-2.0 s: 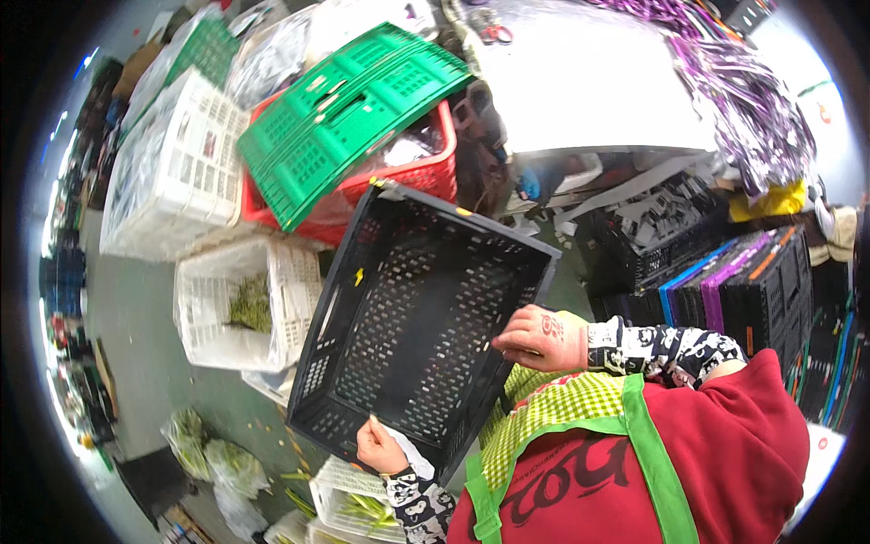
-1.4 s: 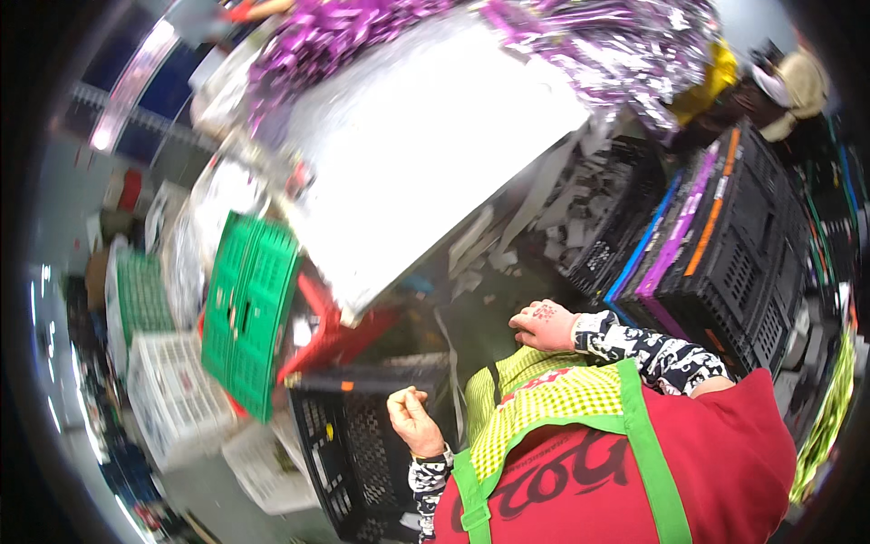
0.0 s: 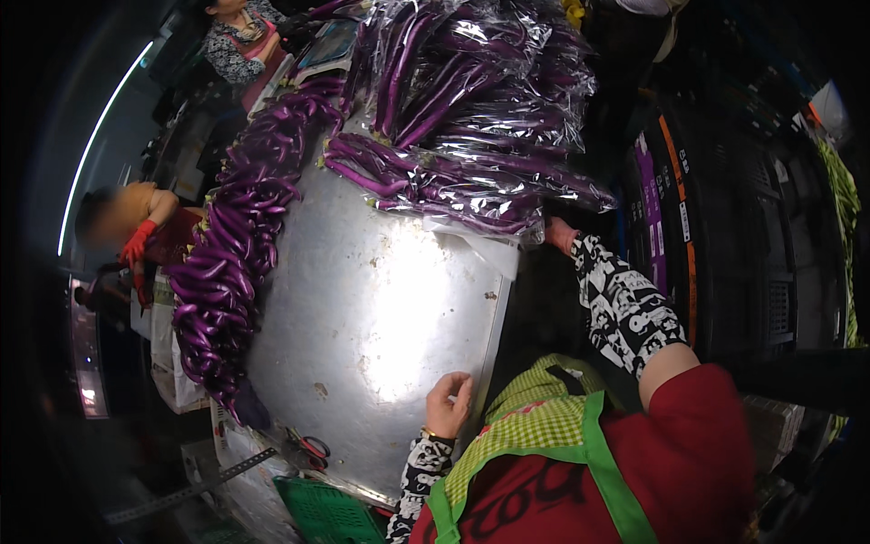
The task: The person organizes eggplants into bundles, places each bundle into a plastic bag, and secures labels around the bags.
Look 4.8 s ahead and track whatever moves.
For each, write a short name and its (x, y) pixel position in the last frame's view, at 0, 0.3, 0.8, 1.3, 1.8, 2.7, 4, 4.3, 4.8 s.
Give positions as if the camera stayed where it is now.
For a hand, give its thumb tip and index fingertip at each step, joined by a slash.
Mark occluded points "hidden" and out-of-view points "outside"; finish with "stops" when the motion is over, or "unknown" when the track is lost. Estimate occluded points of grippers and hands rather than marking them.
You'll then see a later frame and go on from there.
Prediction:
strip of sticker labels: (489, 248) (543, 292) (568, 325) (523, 337) (508, 366) (446, 361) (463, 387) (474, 398) (464, 366)
bag of eggplants: (394, 174) (394, 174) (394, 174) (394, 174) (387, 163) (365, 381) (365, 381) (365, 381) (350, 396)
green and white label: hidden hidden hidden hidden hidden (389, 375) (373, 416) (364, 382) (349, 406)
left hand: (468, 383)/(465, 378) (490, 353)/(466, 325) (531, 295)/(504, 262) (521, 356)/(509, 319) (510, 382)/(508, 369) (415, 353)/(411, 351) (459, 401)/(459, 397) (456, 426)/(448, 425) (419, 374)/(418, 380)
right hand: (531, 234)/(526, 224) (564, 325)/(568, 312) (640, 368)/(611, 361) (581, 198)/(581, 137) (411, 161)/(418, 133) (436, 310)/(430, 314) (398, 369)/(396, 366) (368, 365)/(370, 343) (388, 324)/(380, 294)

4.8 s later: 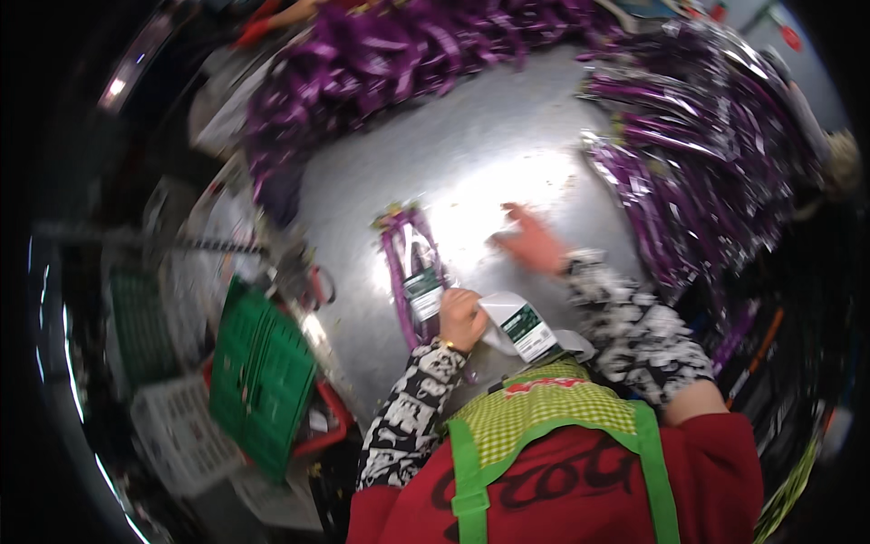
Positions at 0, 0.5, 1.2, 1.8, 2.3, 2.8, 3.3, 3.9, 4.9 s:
strip of sticker labels: (523, 330) (527, 340) (550, 353) (544, 337) (544, 342) (543, 347) (547, 361) (523, 350) (577, 340)
bag of eggplants: (415, 279) (422, 307) stops
bag of eggplants: hidden (668, 125) (484, 250) (484, 247) (484, 247) (484, 247) (479, 249) (424, 274) (425, 278)
bag of eggplants: hidden hidden (595, 133) (595, 133) (595, 133) (595, 133) (595, 133) (592, 128) (508, 212)
green and white label: hidden hidden hidden (539, 325) (538, 331) (536, 324) (483, 244) (423, 277) (420, 278)
left hand: (485, 307)/(478, 311) (500, 315)/(502, 307) (554, 352)/(554, 337) (532, 308)/(534, 301) (536, 316)/(532, 306) (525, 326)/(527, 323) (524, 368)/(521, 365) (498, 330)/(497, 330) (557, 329)/(567, 315)
right hand: (492, 241)/(501, 209) (710, 149)/(704, 132) (493, 293)/(497, 262) (550, 317)/(536, 291) (550, 319)/(534, 300) (540, 297)/(537, 291) (477, 242)/(489, 221) (594, 140)/(619, 128) (517, 254)/(528, 229)

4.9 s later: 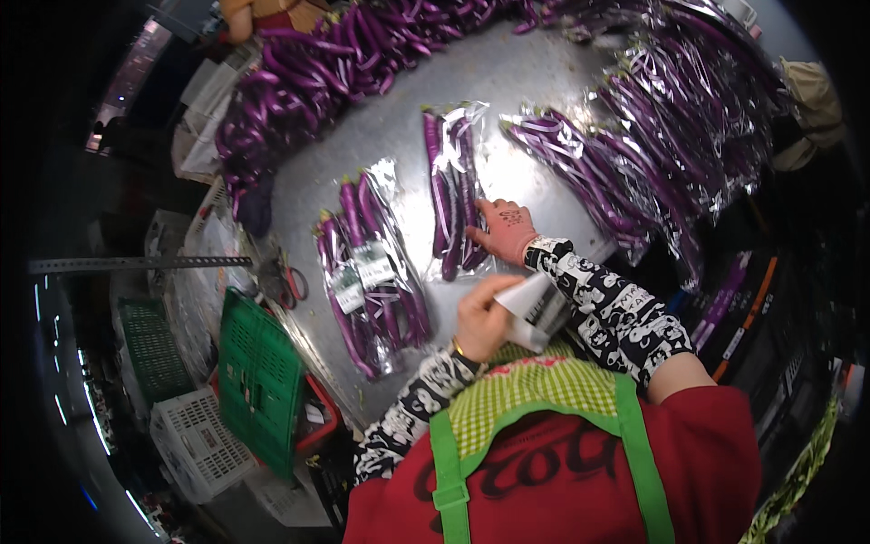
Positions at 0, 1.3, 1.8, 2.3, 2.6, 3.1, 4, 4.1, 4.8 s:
strip of sticker labels: (533, 309) (494, 310) (490, 317) (527, 295) (500, 305) (539, 301) (533, 290) (531, 293) (532, 306)
bag of eggplants: (455, 190) (435, 225) (440, 233) (431, 232) (395, 249) (390, 273) stops
bag of eggplants: (574, 170) (574, 170) (574, 170) (567, 159) (552, 156) (492, 185) stops
bag of eggplants: hidden hidden hidden (625, 183) (625, 183) (625, 183) (601, 146) (593, 148) (593, 148)
green and white label: hidden (465, 255) (438, 240) (433, 239) (394, 260) (389, 272) stops
green and white label: hidden hidden hidden hidden hidden hidden (536, 274) (535, 280) (515, 222)
left hand: (510, 299)/(519, 284) (475, 316)/(473, 318) (468, 316)/(465, 321) (503, 266)/(499, 269) (460, 280)/(457, 284) (515, 293)/(527, 278) (504, 269)/(503, 266) (503, 274)/(500, 273) (500, 315)/(489, 315)
right hand: (474, 230)/(483, 205) (473, 229)/(475, 229) (434, 225)/(458, 196) (598, 224)/(613, 195) (582, 222)/(591, 195) (518, 236)/(525, 200) (621, 205)/(628, 174) (571, 252)/(562, 213) (508, 208)/(507, 202)

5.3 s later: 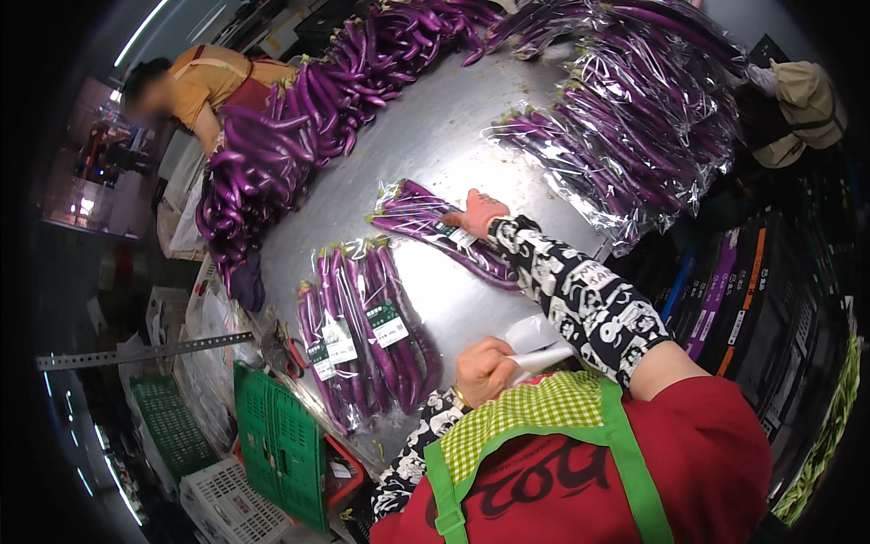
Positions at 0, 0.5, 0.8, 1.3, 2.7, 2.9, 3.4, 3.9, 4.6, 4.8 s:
strip of sticker labels: (537, 351) (531, 361) (527, 321) (528, 310) (577, 328) (562, 329) (549, 340) (559, 309) (554, 315) (543, 308)
bag of eggplants: (449, 234) (414, 286) stops
bag of eggplants: (560, 166) (560, 166) (558, 164) (538, 212) (538, 213) (522, 203) (365, 295) (371, 283) stops
bag of eggplants: hidden hidden hidden hidden hidden hidden (670, 22) (660, 20) (501, 221) (492, 225)
green and white label: (458, 233) (414, 291) stops
green and white label: hidden hidden hidden (520, 297) (545, 208) (521, 189) (355, 295) (369, 282) stops
left hand: (513, 361)/(508, 365) (521, 362)/(508, 362) (485, 303)/(476, 296) (507, 295)/(513, 298) (557, 333)/(562, 328) (561, 350)/(570, 345) (547, 341)/(537, 338) (526, 322)/(523, 325) (534, 318)/(536, 309) (513, 308)/(522, 291)
right hand: (440, 219)/(475, 199) (424, 296)/(436, 276) (584, 198)/(595, 160) (551, 268)/(556, 230) (544, 209)/(565, 193) (523, 179)/(531, 188) (392, 271)/(393, 243) (697, 50)/(700, 12) (523, 267)/(537, 233) (523, 254)/(535, 226)

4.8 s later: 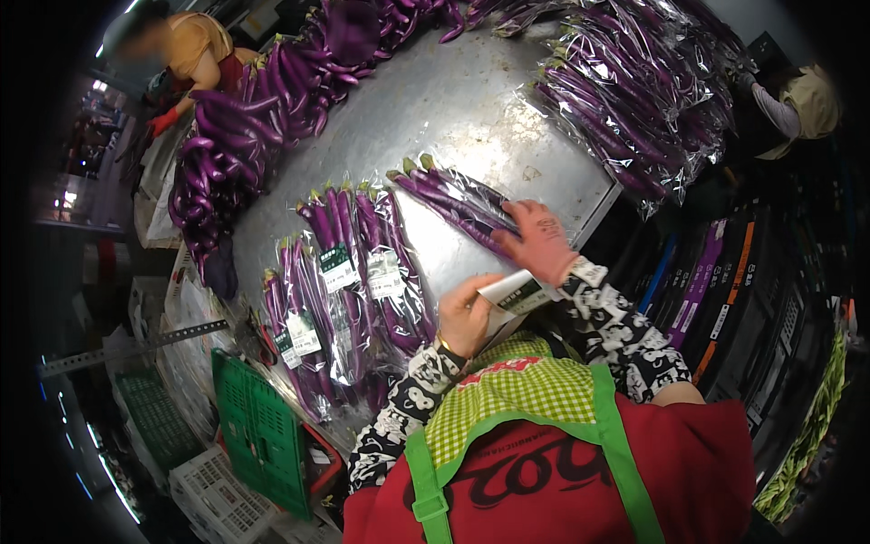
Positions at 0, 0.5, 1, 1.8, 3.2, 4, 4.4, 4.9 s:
strip of sticker labels: (517, 294) (508, 294) (531, 302) (526, 313) (537, 304) (510, 298) (499, 274) (503, 281)
bag of eggplants: (465, 207) (461, 210) (474, 214) (427, 163) (383, 255) stops
bag of eggplants: hidden hidden hidden hidden (512, 6) (447, 177) stops
green and white label: hidden (503, 284) (489, 220) (431, 145) (383, 274) stops
left hand: (485, 293)/(495, 276) (487, 276)/(485, 288) (499, 321)/(490, 321) (533, 335)/(521, 330) (488, 308)/(486, 305) (495, 293)/(490, 290) (476, 259)/(473, 260) (472, 278)/(473, 270)
right hand: (497, 238)/(510, 208) (506, 276)/(500, 261) (474, 210)/(479, 201) (431, 179)/(412, 163) outside (495, 220)/(494, 207) (506, 261)/(490, 231) (493, 209)/(509, 169)

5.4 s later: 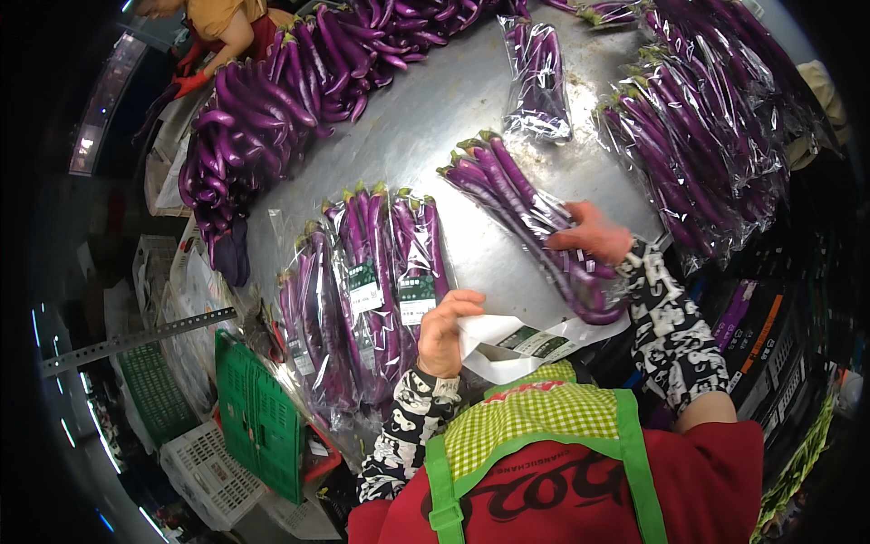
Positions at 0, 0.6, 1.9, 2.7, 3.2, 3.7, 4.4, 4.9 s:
strip of sticker labels: (519, 344) (477, 372) (599, 347) (512, 394) (526, 373) (573, 389) stops
bag of eggplants: (533, 224) (540, 336) (533, 348) (562, 355) (573, 304) (546, 255) (533, 259) (533, 265)
left hand: (452, 311)/(476, 315) (450, 320)/(465, 301) (474, 338)/(463, 307) (472, 334)/(476, 303) (468, 314)/(476, 310) (530, 345)/(530, 341) (554, 310)/(557, 318) (550, 323)/(545, 328)
right hand: (553, 246)/(550, 232) (629, 395)/(618, 364) (616, 420)/(605, 380) (627, 410)/(605, 380) (620, 356)/(607, 322) (547, 340)/(539, 328) (579, 278)/(584, 261) (583, 269)/(583, 261)

